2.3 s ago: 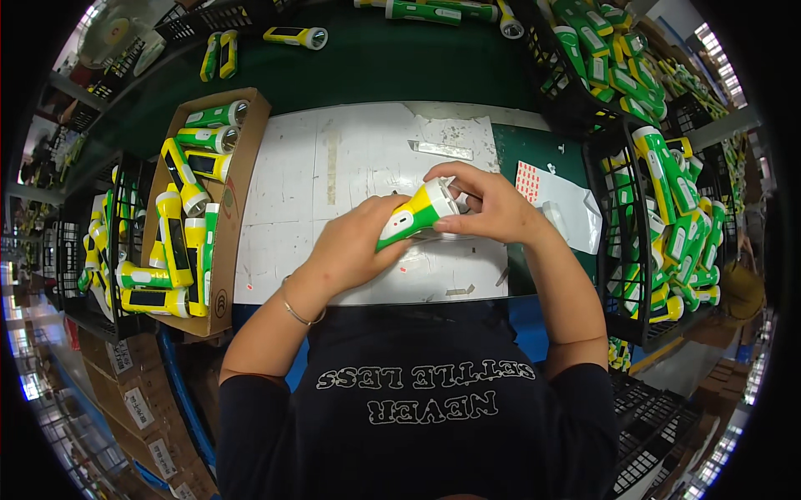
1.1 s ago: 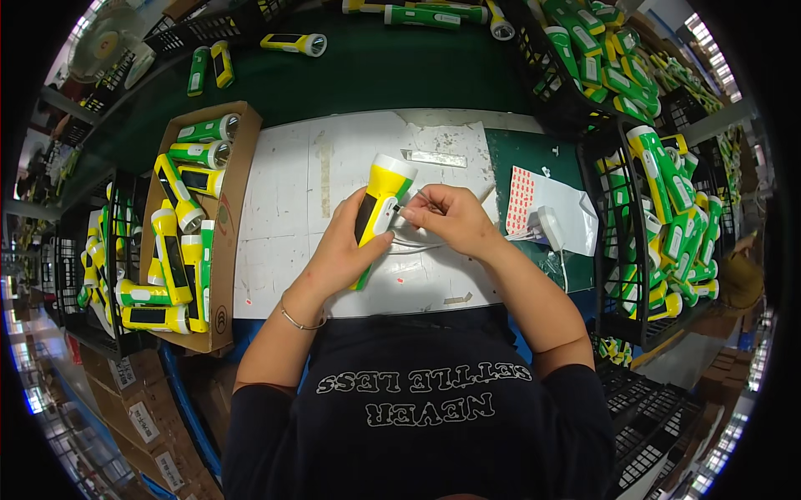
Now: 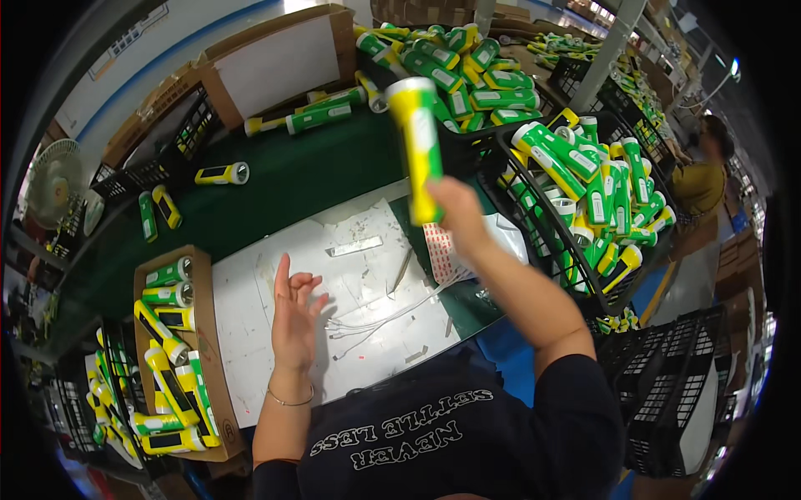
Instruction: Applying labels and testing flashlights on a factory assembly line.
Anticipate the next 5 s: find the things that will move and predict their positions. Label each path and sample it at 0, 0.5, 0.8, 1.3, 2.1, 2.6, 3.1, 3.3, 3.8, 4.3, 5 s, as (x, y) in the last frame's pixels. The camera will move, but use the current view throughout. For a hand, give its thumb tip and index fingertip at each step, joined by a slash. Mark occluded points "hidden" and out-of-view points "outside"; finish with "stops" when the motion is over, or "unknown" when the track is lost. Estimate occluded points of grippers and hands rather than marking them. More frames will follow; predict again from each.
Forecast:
green and yellow flashlight: (419, 147) (462, 88) (490, 110) stops
green and yellow flashlight: (319, 117) (319, 117) (319, 117) (319, 117) (320, 276) (335, 306) (340, 310) (338, 310) (327, 304) (344, 319) (304, 320)
white multi-head charging cable: (388, 319) (388, 319) (388, 319) (388, 319) (388, 319) (388, 319) (388, 319) (388, 319) (388, 319) (402, 310) (416, 302)
left hand: (283, 295)/(291, 258) (281, 292)/(293, 263) (285, 288)/(295, 261) (276, 285)/(284, 262) (293, 274)/(316, 260) (313, 283)/(339, 288) (325, 292)/(339, 287) (318, 297)/(337, 288) (324, 290)/(328, 282) (335, 350)/(324, 319) (320, 337)/(297, 314)
right hand: (425, 183)/(421, 196) (482, 119)/(499, 120) (521, 114)/(520, 110) (370, 103)/(366, 89) (320, 283)/(334, 290) (376, 320)/(380, 322) (361, 332)/(369, 326) (365, 339)/(373, 332) (346, 343)/(372, 330) (380, 323)/(352, 281) (344, 327)/(344, 313)

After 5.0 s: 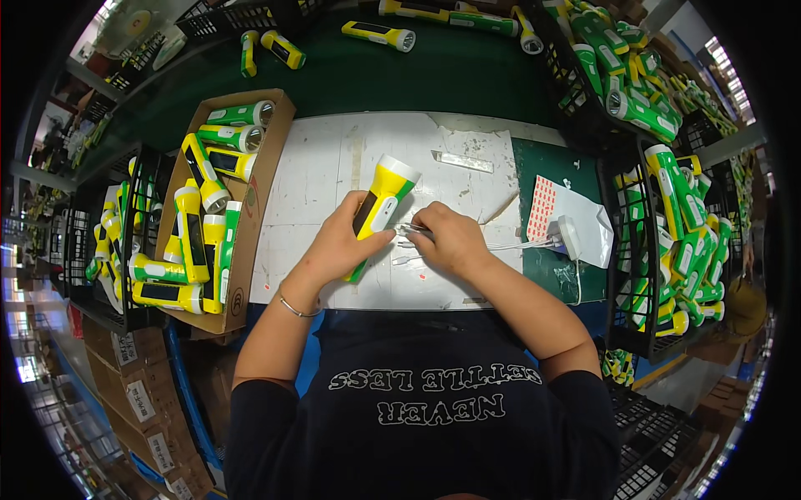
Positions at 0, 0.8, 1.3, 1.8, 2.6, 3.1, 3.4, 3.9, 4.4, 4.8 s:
green and yellow flashlight: (378, 212) (419, 197) (444, 143) (716, 209) hidden hidden hidden hidden hidden hidden
green and yellow flashlight: (378, 35) (378, 35) (378, 35) (378, 35) (378, 35) (395, 88) (407, 168) (420, 207) (425, 212) (412, 205)
white multi-head charging cable: (494, 247) (454, 249) stops
left hand: (390, 238)/(374, 203) (418, 226)/(401, 187) (421, 177)/(422, 146) (405, 170)/(412, 147) (388, 171)/(389, 154) (406, 171)/(373, 126) (418, 173)/(418, 159) (414, 176)/(435, 193) (428, 187)/(435, 191) (413, 181)/(420, 179)
right hand: (414, 238)/(421, 223) (435, 213)/(440, 218) (463, 203)/(470, 193) (706, 224)/(712, 243) (465, 53)/(475, 33) (413, 94)/(428, 80) (459, 124)/(457, 125) (470, 220)/(471, 220) (438, 245)/(449, 239) (424, 289)/(450, 286)

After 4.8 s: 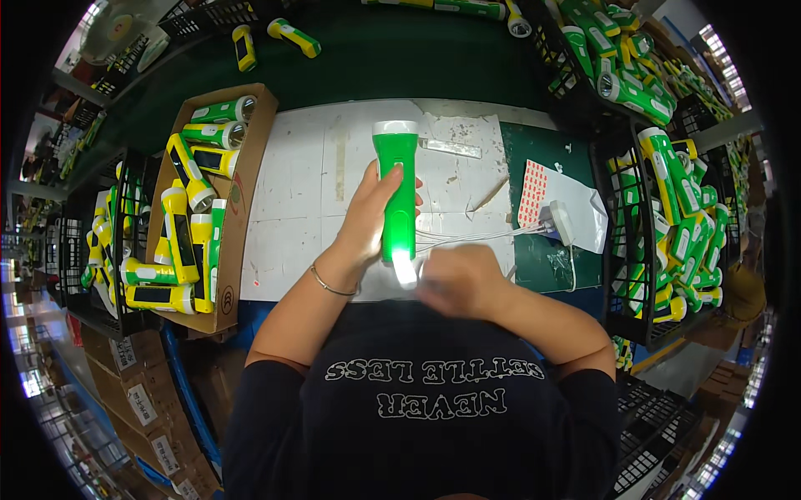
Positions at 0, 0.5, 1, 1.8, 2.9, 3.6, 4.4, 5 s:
green and yellow flashlight: (398, 194) (424, 216) (409, 231) (403, 193) (384, 162) (684, 283) hidden hidden
green and yellow flashlight: (294, 36) (294, 36) (294, 36) (294, 36) (294, 36) (294, 36) (390, 113) (409, 194)
white multi-head charging cable: (469, 239) (469, 239) (459, 238) (446, 238) (446, 248) stops
left hand: (399, 169)/(406, 167) (424, 238)/(418, 202) (387, 266)/(380, 226) (413, 221)/(395, 184) (404, 183)/(390, 151) (386, 93)/(372, 79) (368, 84)/(401, 93) (400, 162)/(418, 177)
right hand: (413, 279)/(440, 275) (447, 221)/(448, 178) (447, 243)/(439, 187) (435, 200)/(435, 205) (423, 235)/(437, 200) (667, 295)/(666, 321) (513, 207)/(523, 211) (452, 230)/(456, 226)

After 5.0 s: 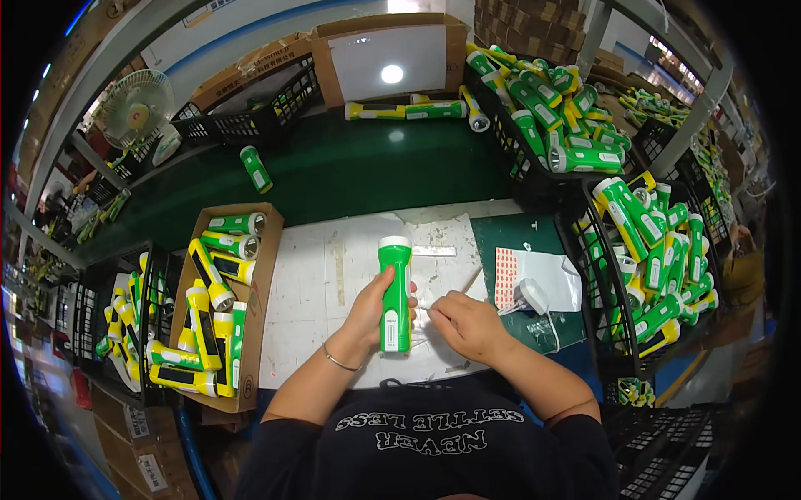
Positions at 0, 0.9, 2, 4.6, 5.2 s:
green and yellow flashlight: (396, 294) (397, 299) (357, 300) hidden hidden
green and yellow flashlight: (255, 169) (255, 169) (255, 169) (316, 146) (401, 279)
white multi-head charging cable: (428, 336) (428, 336) (467, 324) (448, 330) (448, 330)
left hand: (387, 267)/(403, 278) (405, 286)/(403, 271) (372, 322)/(356, 299) (313, 167)/(306, 159) (395, 238)/(433, 245)
right hand: (433, 318)/(436, 315) (410, 318)/(435, 317) (392, 324)/(399, 316) (683, 308)/(676, 324) (584, 297)/(585, 309)

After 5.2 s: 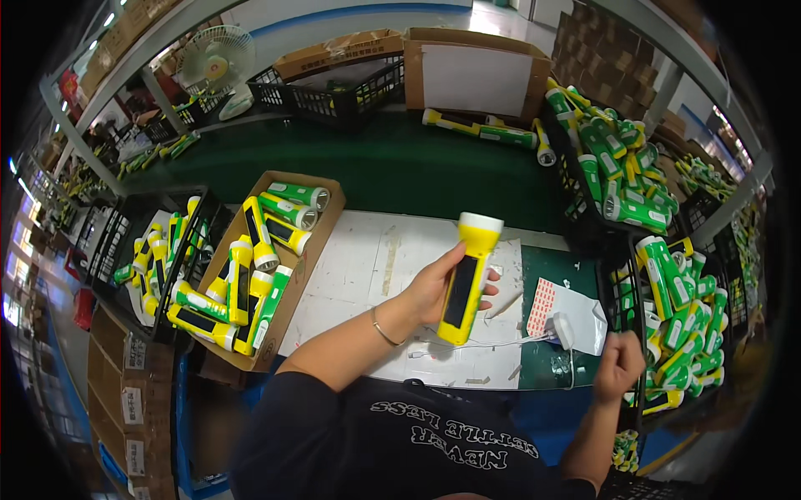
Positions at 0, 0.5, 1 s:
green and yellow flashlight: (467, 279) (442, 291) (439, 306)
left hand: (457, 245)/(488, 261) (441, 272)/(471, 277) (443, 275)/(460, 290)
right hand: (609, 342)/(608, 353) (503, 341)/(512, 350) (488, 345)/(495, 344)

